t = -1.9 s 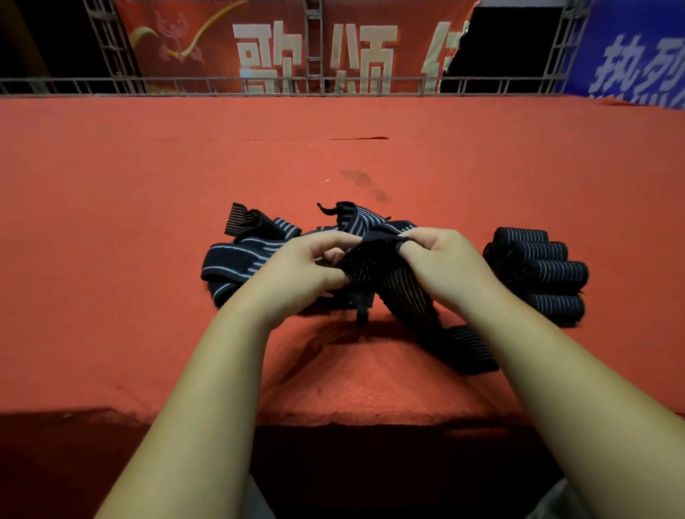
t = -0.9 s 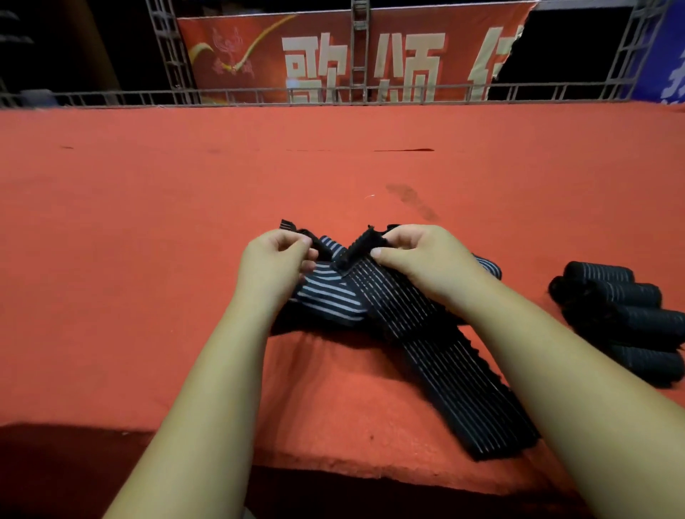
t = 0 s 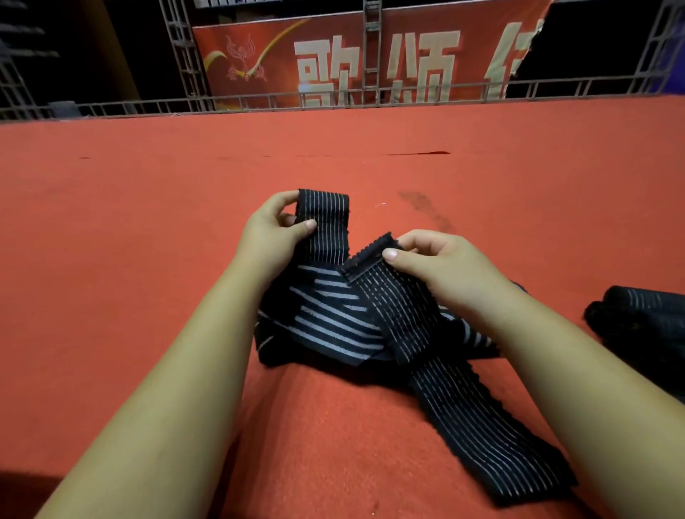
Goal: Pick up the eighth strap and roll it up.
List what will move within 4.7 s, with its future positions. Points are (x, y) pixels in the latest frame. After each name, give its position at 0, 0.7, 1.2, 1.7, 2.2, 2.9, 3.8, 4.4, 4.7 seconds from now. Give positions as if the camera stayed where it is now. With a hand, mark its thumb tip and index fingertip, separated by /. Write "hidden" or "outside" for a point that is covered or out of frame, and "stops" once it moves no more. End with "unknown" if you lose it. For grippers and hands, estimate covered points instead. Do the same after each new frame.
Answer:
black strap with thin white stripes: (423, 348) (396, 300) (457, 237) (605, 231) (582, 265) (584, 284) (620, 281) outside outside
black strap with wide grey stripes and velcro tab: (326, 319) (326, 319) (326, 319) (326, 319) (326, 319) (326, 319) (544, 389) hidden hidden
left hand: (313, 225)/(309, 196) (286, 219)/(288, 202) (409, 189)/(415, 174) (448, 39)/(461, 58) (527, 56)/(548, 55) (500, 116)/(491, 135) (483, 353)/(488, 332) (473, 162)/(486, 169) unknown
right hand: (386, 252)/(386, 262) (388, 197)/(388, 212) (512, 101)/(486, 114) (626, 78)/(645, 78) (602, 137)/(581, 156) (582, 174)/(608, 181) (660, 147)/outside outside unknown

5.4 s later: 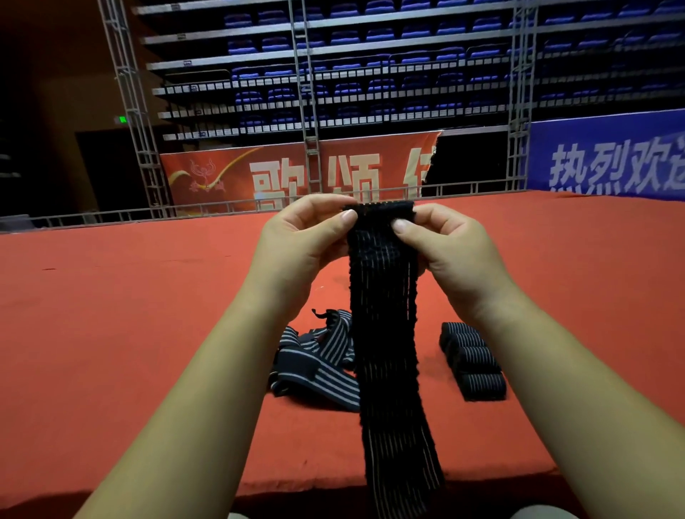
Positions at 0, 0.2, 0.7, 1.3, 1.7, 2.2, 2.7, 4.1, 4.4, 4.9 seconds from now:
black strap with thin white stripes: (385, 337) (379, 337) (366, 338) (357, 352) (376, 396) (383, 408) stops
left hand: (349, 222)/(352, 210) (345, 233)/(347, 221) (336, 236)/(341, 227) (343, 280)/(343, 273) (345, 319)/(351, 303) (358, 341)/(361, 338) (356, 347)/(355, 334) (361, 349)/(363, 338) (359, 346)/(359, 338) (357, 346)/(356, 338)
right hand: (400, 228)/(395, 229) (392, 234)/(396, 221) (384, 240)/(386, 236) (391, 272)/(381, 275) (381, 313)/(372, 302) (381, 340)/(375, 334) (380, 343)/(374, 334) (383, 339)/(377, 337) (384, 344)/(380, 334) (383, 346)/(377, 334)

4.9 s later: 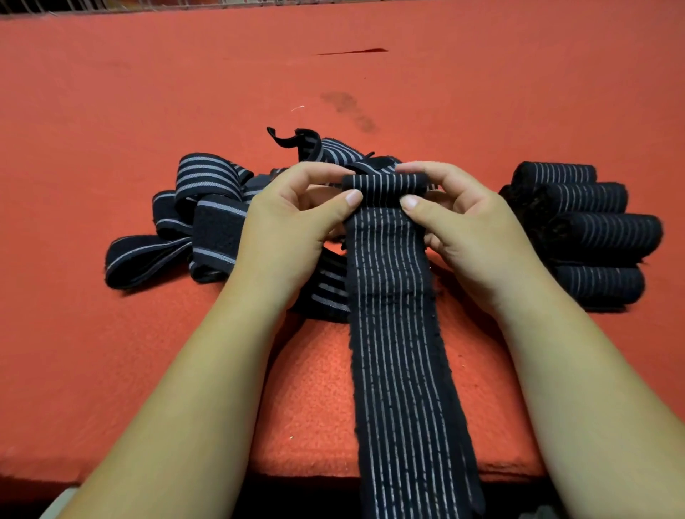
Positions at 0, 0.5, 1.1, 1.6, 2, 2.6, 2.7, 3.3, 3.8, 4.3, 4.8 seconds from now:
black strap with thin white stripes: (396, 316) (401, 311) (400, 292) (395, 276) (395, 260) (395, 256) (395, 254) (384, 243) (382, 237) (388, 220) (396, 216)
left hand: (351, 201)/(349, 185) (352, 190)/(351, 181) (358, 200)/(356, 187) (358, 184)/(360, 192) (356, 199)/(349, 178) (362, 205)/(359, 180) (362, 201)/(362, 185) (359, 187)/(363, 172) (361, 197)/(357, 173) (364, 194)/(355, 205) (380, 221)/(380, 217)
right hand: (406, 204)/(397, 176) (410, 190)/(403, 172) (411, 194)/(406, 166) (410, 198)/(405, 173) (410, 201)/(399, 177) (418, 192)/(412, 168) (418, 196)/(415, 167) (412, 204)/(413, 161) (417, 185)/(405, 178) (425, 188)/(430, 166) (436, 183)/(444, 161)

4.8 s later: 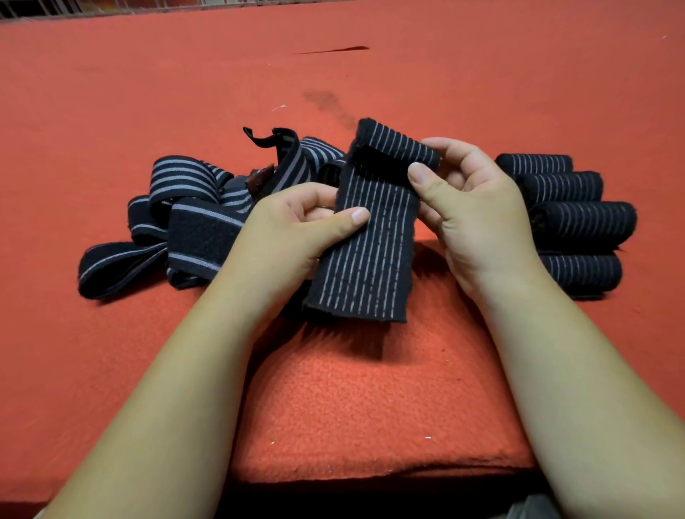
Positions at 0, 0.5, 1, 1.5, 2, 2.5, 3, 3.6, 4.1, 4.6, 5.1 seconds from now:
black strap with thin white stripes: (375, 212) (366, 214) (364, 216) (359, 212) (364, 209) (367, 205) (368, 197) (362, 182) (364, 185) (368, 188) (406, 203)
left hand: (358, 218)/(358, 214) (336, 198)/(347, 175) (336, 196)/(344, 184) (333, 186)/(334, 165) (335, 187)/(338, 168) (336, 196)/(336, 172) (336, 188)/(337, 173) (334, 200)/(328, 171) (334, 207)/(329, 169) (340, 210)/(333, 167) (377, 229)/(378, 186)
right hand: (413, 177)/(420, 155) (398, 190)/(409, 154) (389, 192)/(399, 162) (385, 188)/(383, 163) (394, 192)/(389, 159) (393, 205)/(388, 167) (393, 186)/(384, 164) (393, 188)/(382, 169) (391, 196)/(374, 169) (395, 191)/(383, 172) (436, 187)/(430, 172)

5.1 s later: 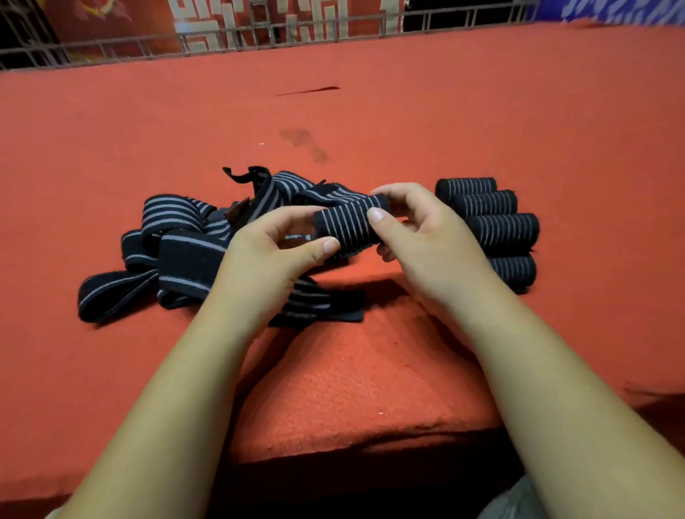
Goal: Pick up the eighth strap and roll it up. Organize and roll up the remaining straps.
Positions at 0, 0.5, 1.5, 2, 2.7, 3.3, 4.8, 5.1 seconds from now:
black strap with thin white stripes: (351, 224) (486, 175) (499, 194) stops
black strap with wide grey stripes and velcro tab: (198, 270) (198, 270) (198, 270) (198, 270) (198, 270) (229, 276) (240, 256) (267, 222)
left hand: (331, 246)/(329, 212) (457, 201)/(442, 171) (474, 208)/(468, 184) (462, 207)/(463, 186) (289, 248)/(299, 225) (305, 322)/(300, 287) (169, 287)/(160, 232) (169, 284)/(186, 232)
right hand: (372, 210)/(368, 199) (511, 173)/(513, 152) (521, 198)/(520, 180) (533, 190)/(540, 167) (382, 206)/(370, 205) (344, 290)/(350, 296) (307, 210)/(298, 209) (337, 185)/(328, 177)

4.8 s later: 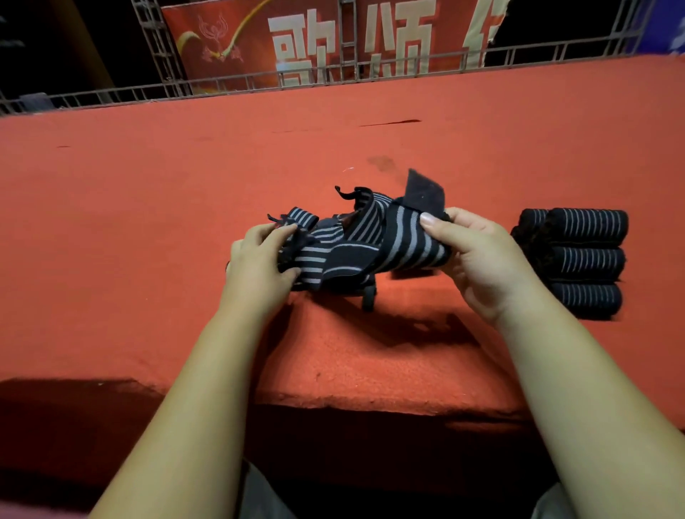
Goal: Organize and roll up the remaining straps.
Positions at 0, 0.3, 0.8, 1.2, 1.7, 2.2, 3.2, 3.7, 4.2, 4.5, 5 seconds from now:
black strap with wide grey stripes and velcro tab: (369, 251) (392, 229) (371, 189) (406, 276) (477, 317) (472, 322) (467, 342) (465, 350) stops
left hand: (293, 274)/(293, 231) (296, 270)/(313, 233) (316, 220)/(323, 222) (385, 256)/(404, 262) (450, 337)/(458, 337) (455, 330)/(441, 294) (444, 288)/(449, 292) (399, 262)/(410, 245) (387, 261)/(400, 255) (366, 263)/(389, 253) (320, 235)/(344, 228)
right hand: (422, 223)/(414, 222) (447, 206)/(439, 200) (467, 207)/(463, 212) (465, 206)/(451, 210) (501, 202)/(491, 194) (502, 212)/(503, 198) (491, 283)/(477, 279) (485, 277)/(467, 269) (466, 255)/(450, 256) (467, 246)/(451, 249) (453, 239)/(447, 230)

